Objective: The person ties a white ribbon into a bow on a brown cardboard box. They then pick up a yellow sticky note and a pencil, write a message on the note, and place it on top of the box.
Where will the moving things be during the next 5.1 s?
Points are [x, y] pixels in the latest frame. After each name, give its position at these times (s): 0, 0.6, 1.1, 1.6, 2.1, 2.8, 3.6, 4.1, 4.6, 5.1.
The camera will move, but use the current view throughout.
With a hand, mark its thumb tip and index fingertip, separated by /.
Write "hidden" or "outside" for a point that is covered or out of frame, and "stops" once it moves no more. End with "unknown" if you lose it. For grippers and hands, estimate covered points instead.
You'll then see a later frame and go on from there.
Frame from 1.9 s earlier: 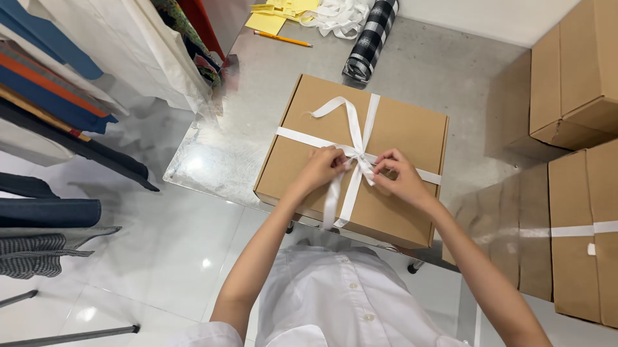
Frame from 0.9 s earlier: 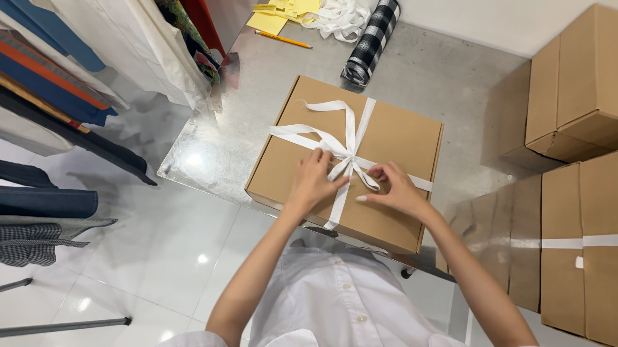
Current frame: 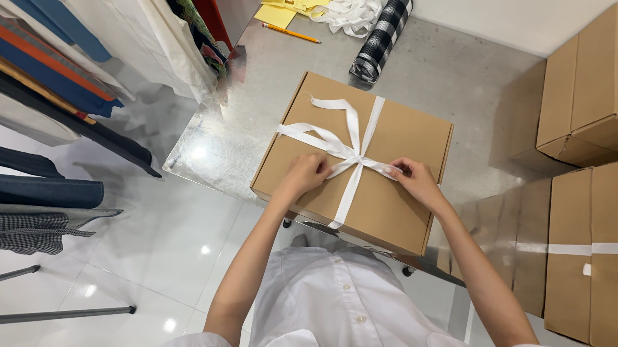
left hand: [332, 170]/[324, 172] [333, 139]/[325, 141] [329, 137]/[325, 141] [326, 134]/[322, 140] [371, 163]/[347, 170] [328, 168]/[324, 170] [358, 173]/[359, 167] [354, 168]/[356, 166] stops
right hand: [388, 172]/[389, 169] [383, 177]/[385, 173] [381, 183]/[382, 181] [381, 188]/[381, 184] [373, 181]/[374, 177] [391, 174]/[391, 171] [384, 178]/[385, 174] [375, 184]/[380, 185] [383, 178]/[381, 182] [378, 186]/[378, 189]

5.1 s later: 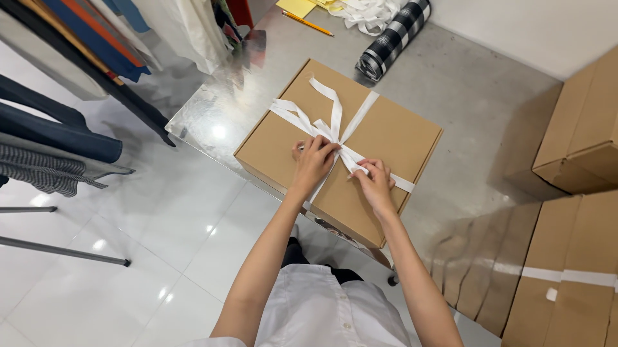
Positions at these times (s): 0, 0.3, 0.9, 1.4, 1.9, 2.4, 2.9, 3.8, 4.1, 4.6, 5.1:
white ribbon with bow: [338, 146] [339, 145] [341, 146] [342, 145] [337, 131] stops
orange pencil: [308, 23] [308, 23] [308, 23] [308, 23] [308, 23] [308, 23] [302, 16] [356, 11] [336, 2] [343, 7] outside
left hand: [332, 155]/[337, 150] [333, 155]/[338, 150] [336, 157]/[337, 147] [337, 155]/[337, 147] [285, 147]/[285, 139] [247, 92]/[249, 86] [224, 16]/[227, 11] outside [334, 1]/outside outside outside
right hand: [352, 172]/[352, 176] [348, 178]/[349, 181] [355, 170]/[356, 176] [352, 175]/[353, 178] [380, 147]/[380, 148] [352, 87]/[353, 89] [317, 37]/[319, 22] [334, 20]/[338, 23] [333, 19]/[331, 30] [337, 22]/[334, 34] outside/[320, 5]

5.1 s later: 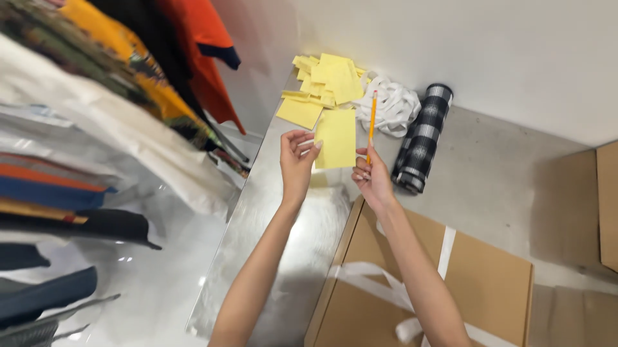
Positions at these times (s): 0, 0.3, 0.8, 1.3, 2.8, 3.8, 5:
orange pencil: [372, 128] [361, 192] outside outside [593, 322] [589, 330] outside
yellow sticky note: [335, 139] [334, 228] outside outside [531, 332] outside outside
left hand: [320, 143]/[302, 132] [315, 215]/[308, 209] outside outside [503, 339]/[504, 299] outside outside/[523, 345]
right hand: [368, 144]/[360, 153] [344, 227]/[351, 223] outside outside [535, 328]/[533, 329] [530, 340]/[529, 339] outside

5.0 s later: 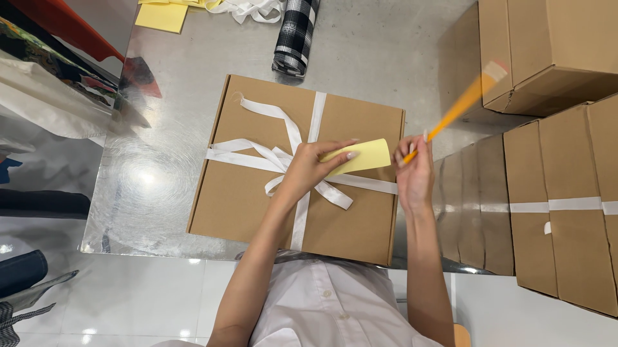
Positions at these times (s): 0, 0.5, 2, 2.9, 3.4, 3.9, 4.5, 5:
orange pencil: [450, 116] [413, 177] [416, 183] [402, 181] [406, 181] [394, 176] [404, 177] [406, 176]
yellow sticky note: [357, 157] [356, 157] [369, 149] [355, 149] [355, 152] stops
left hand: [355, 157]/[358, 143] [352, 160]/[353, 151] [347, 151]/[333, 152] [344, 144]/[336, 134] [344, 144]/[339, 135] [353, 144]/[350, 140] [351, 145]/[352, 142] [340, 137]/[347, 134]
right hand: [423, 136]/[413, 147] [396, 145]/[391, 152] [382, 150]/[405, 156] [367, 144]/[388, 154] [373, 139]/[392, 153] [366, 139]/[395, 150] [382, 133]/[399, 147] [391, 130]/[402, 150]

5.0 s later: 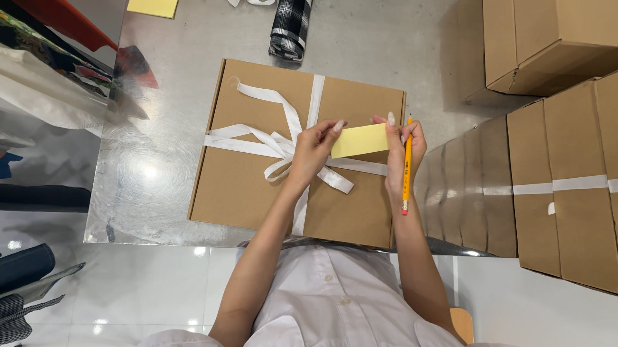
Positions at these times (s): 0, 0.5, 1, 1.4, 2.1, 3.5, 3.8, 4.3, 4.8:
orange pencil: [408, 164] [400, 159] [392, 153] [390, 151] [405, 114] [398, 123] stops
left hand: [340, 125]/[346, 122] [335, 123]/[333, 113] [343, 136]/[341, 123] [343, 136]/[341, 125] [340, 139]/[335, 123] [343, 138]/[326, 111] stops
right hand: [391, 117]/[404, 137] [391, 117]/[402, 136] [385, 117]/[396, 134] [385, 123]/[397, 134] [367, 95]/[364, 114] [347, 116]/[353, 129] [346, 121]/[353, 132] stops

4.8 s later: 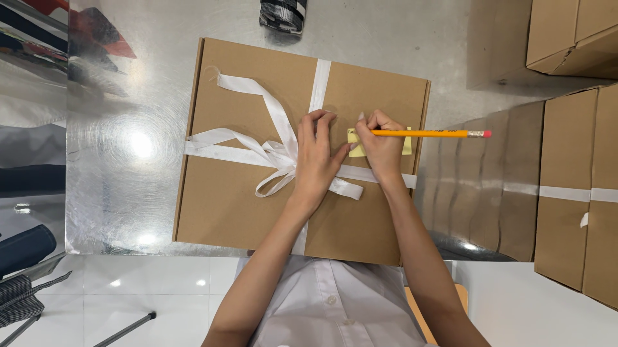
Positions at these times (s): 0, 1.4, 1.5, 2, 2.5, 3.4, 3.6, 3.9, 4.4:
orange pencil: [423, 133] [429, 133] [429, 132] [440, 125] [435, 133] [441, 134] [439, 132] [443, 133] [447, 134]
right hand: [361, 122]/[369, 138] [370, 122]/[376, 135] [369, 123]/[376, 135] [374, 120]/[381, 134] [374, 119]/[380, 137] [381, 121]/[386, 136] [380, 121]/[385, 136] [382, 122]/[388, 136] [387, 121]/[391, 136]

